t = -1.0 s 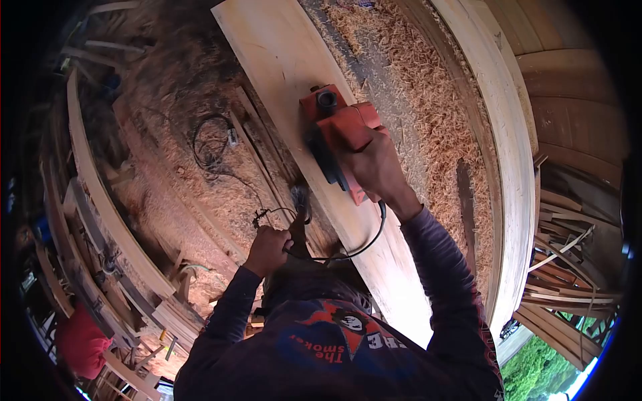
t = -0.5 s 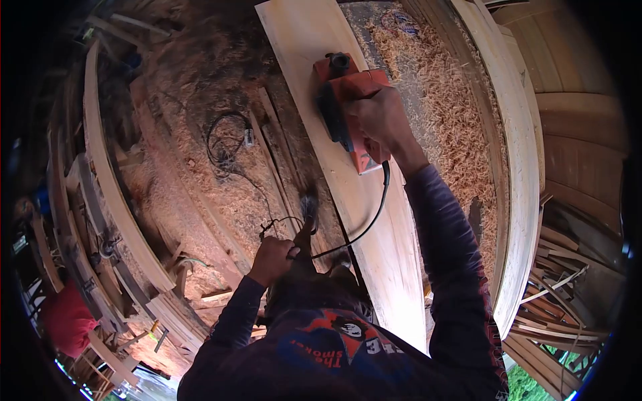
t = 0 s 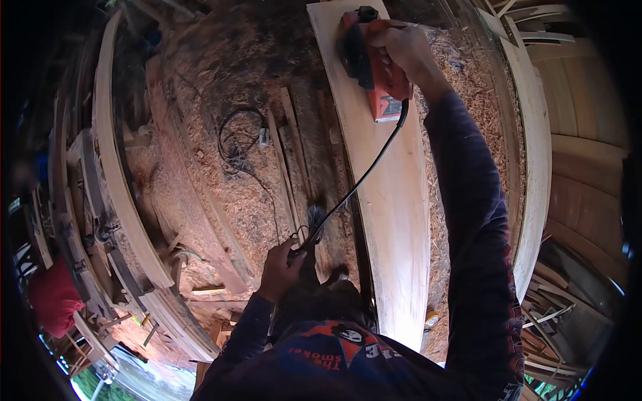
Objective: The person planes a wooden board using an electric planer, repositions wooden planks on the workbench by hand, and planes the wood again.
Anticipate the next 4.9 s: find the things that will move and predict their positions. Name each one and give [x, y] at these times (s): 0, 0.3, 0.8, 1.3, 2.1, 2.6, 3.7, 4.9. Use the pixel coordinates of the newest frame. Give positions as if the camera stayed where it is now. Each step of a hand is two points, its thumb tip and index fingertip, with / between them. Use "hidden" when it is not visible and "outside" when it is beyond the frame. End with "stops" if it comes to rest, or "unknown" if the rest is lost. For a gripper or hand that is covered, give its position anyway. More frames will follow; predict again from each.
red electric planer: [376, 60] [366, 23] [399, 158] [399, 300] [361, 125] [333, 21] [400, 372] [384, 242]
black power cord: [356, 186] [353, 154] [350, 243] [342, 305] [342, 231] [331, 138] [353, 354] [342, 269]
left hand: [304, 256]/[298, 242] [316, 229]/[310, 215] [282, 246]/[276, 238] [305, 279]/[303, 274] [288, 256]/[286, 252] [305, 231]/[297, 220] [330, 336]/[333, 328] [296, 306]/[295, 301]
right hand: [375, 39]/[375, 41] [354, 2]/[354, 0] [405, 160]/[404, 147] [389, 320]/[397, 308] [355, 121]/[358, 126] [318, 0]/[320, 1] [393, 383]/[398, 378] [383, 218]/[381, 218]

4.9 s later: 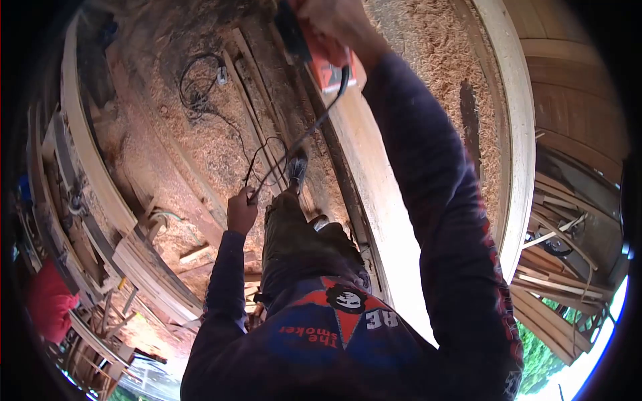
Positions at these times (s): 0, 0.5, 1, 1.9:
red electric planer: [316, 35] [387, 216] [414, 333] [429, 233]
black power cord: [302, 138] [335, 237] [380, 332] [349, 280]
left hand: [256, 197]/[253, 190] [277, 235]/[274, 232] [359, 315]/[363, 308] [324, 277]/[322, 270]
right hand: outside/[301, 6] [387, 218]/[379, 205] [410, 347]/[412, 344] [420, 241]/[417, 233]

